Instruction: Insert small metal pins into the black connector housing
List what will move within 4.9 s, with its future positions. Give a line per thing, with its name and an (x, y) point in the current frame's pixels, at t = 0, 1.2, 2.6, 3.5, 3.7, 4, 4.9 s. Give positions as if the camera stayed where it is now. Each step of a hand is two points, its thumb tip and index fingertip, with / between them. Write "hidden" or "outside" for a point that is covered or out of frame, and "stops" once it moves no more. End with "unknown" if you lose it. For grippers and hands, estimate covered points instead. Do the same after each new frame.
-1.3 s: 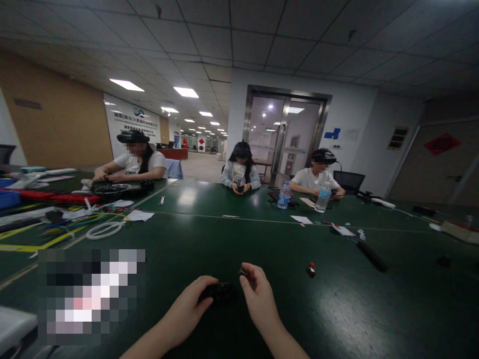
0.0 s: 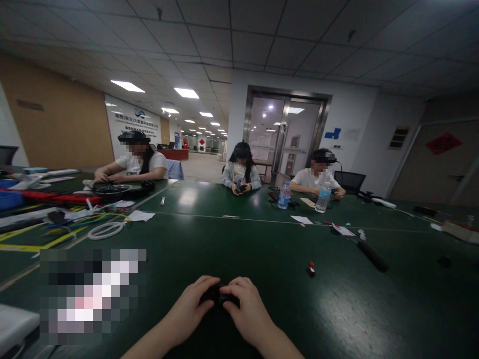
small silver metal insert: (223, 297) (224, 289) (221, 287) (222, 290) stops
left hand: (209, 302)/(223, 282) (210, 295)/(219, 283) (208, 295)/(215, 276) (210, 299)/(218, 279) (211, 300)/(217, 277) (216, 298)/(221, 283) (217, 300)/(222, 289)
right hand: (227, 304)/(217, 292) (241, 300)/(230, 278) (228, 298)/(227, 279) (227, 302)/(226, 281) (227, 300)/(225, 282) (227, 299)/(224, 281) (224, 305)/(221, 286)

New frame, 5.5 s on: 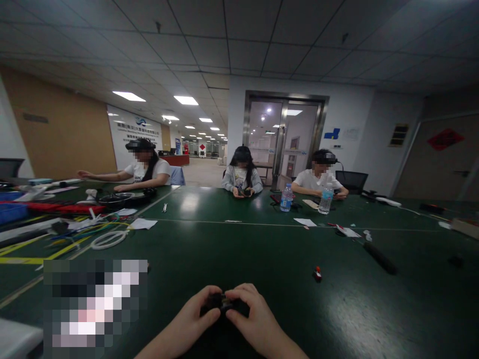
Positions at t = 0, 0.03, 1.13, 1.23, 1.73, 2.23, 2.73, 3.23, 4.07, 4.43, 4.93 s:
black connector housing: (222, 302) (222, 302) (218, 295) (217, 294) (218, 293) (219, 293) (219, 294) (219, 294) (220, 295) (219, 298) (218, 303)
small silver metal insert: (227, 303) (227, 303) (244, 278) (244, 277) (247, 273) (252, 270) (251, 272) (249, 272) (245, 274) (227, 292) (225, 303)
left hand: (222, 311)/(227, 296) (222, 312)/(227, 297) (221, 308)/(222, 292) (220, 307)/(221, 290) (219, 304)/(222, 288) (219, 306)/(222, 288) (219, 306)/(222, 288) (220, 305)/(222, 288) (220, 308)/(223, 290) (221, 309)/(224, 291) (221, 317)/(225, 296)
right hand: (230, 314)/(223, 299) (230, 314)/(223, 298) (246, 283)/(241, 271) (247, 282)/(241, 272) (249, 277)/(246, 269) (254, 274)/(250, 265) (251, 274)/(251, 265) (254, 273)/(251, 266) (247, 277)/(247, 269) (233, 296)/(230, 286) (231, 309)/(225, 303)

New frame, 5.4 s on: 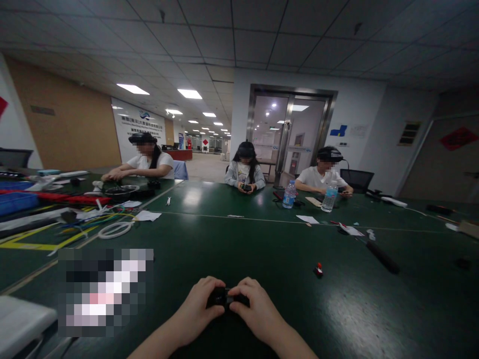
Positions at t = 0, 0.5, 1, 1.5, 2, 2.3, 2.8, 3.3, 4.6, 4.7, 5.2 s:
small silver metal insert: (229, 298) (229, 300) (229, 297) (229, 301) (230, 300) (230, 299) (231, 294) (231, 292) (230, 293) (232, 290) (244, 274)
left hand: (219, 311)/(226, 290) (218, 312)/(228, 287) (219, 310)/(228, 288) (218, 310)/(228, 287) (218, 309)/(229, 280) (216, 308)/(225, 287) (219, 299)/(228, 285) (220, 297)/(227, 285) (219, 306)/(230, 290) (219, 305)/(229, 290) (220, 301)/(227, 287)
right hand: (233, 306)/(227, 299) (232, 303)/(225, 297) (235, 297)/(229, 295) (234, 300)/(226, 302) (235, 300)/(228, 294) (237, 299)/(231, 296) (245, 285)/(237, 279) (243, 290)/(234, 282) (234, 299)/(227, 287) (236, 296)/(229, 283) (246, 275)/(241, 270)

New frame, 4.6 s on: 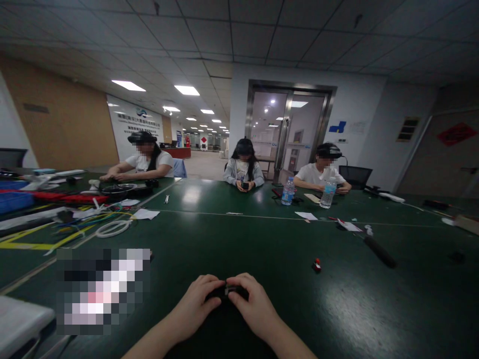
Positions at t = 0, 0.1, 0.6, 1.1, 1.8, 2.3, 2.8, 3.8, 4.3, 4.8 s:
small silver metal insert: (228, 289) (231, 286) (242, 270) (248, 264) (250, 261) (250, 261) (251, 262) (252, 262) (249, 264) (238, 276)
right hand: (232, 295)/(225, 283) (234, 292)/(227, 279) (244, 272)/(240, 266) (250, 266)/(249, 258) (253, 264)/(253, 256) (255, 264)/(254, 257) (255, 262)/(254, 256) (257, 262)/(256, 258) (252, 266)/(254, 259) (238, 279)/(237, 270)

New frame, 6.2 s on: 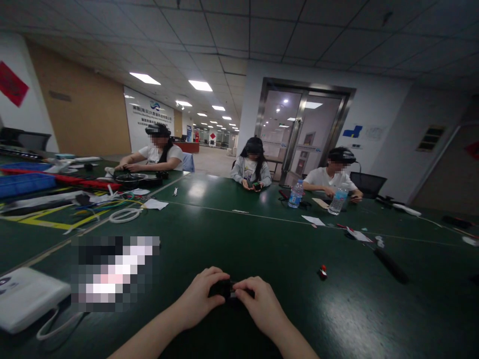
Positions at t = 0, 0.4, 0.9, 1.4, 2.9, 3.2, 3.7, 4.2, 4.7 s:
small silver metal insert: (234, 294) (234, 293) (234, 293) (235, 289) (233, 294) (235, 291) (234, 286) stops
left hand: (221, 301)/(231, 280) (220, 301)/(230, 280) (219, 300)/(230, 280) (212, 304)/(227, 284) (219, 300)/(230, 284) (224, 293)/(234, 280) (225, 284)/(232, 276) (224, 285)/(230, 276) (222, 287)/(228, 277)
right hand: (239, 292)/(231, 292) (236, 303)/(233, 294) (236, 300)/(232, 293) (244, 293)/(236, 283) (239, 308)/(232, 290) (240, 302)/(234, 287) (240, 291)/(233, 280) (237, 295)/(234, 280) (238, 296)/(234, 279)

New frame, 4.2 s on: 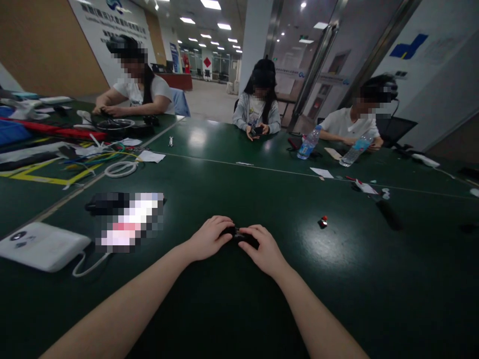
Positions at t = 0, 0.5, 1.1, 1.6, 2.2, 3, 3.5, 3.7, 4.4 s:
small silver metal insert: (238, 234) (238, 235) (238, 236) (240, 233) (260, 220) (273, 215) stops
right hand: (242, 243)/(239, 231) (243, 244)/(240, 230) (243, 243)/(239, 232) (244, 239)/(241, 231) (261, 224)/(261, 216) (276, 217)/(275, 214) (277, 217)/(276, 212) stops

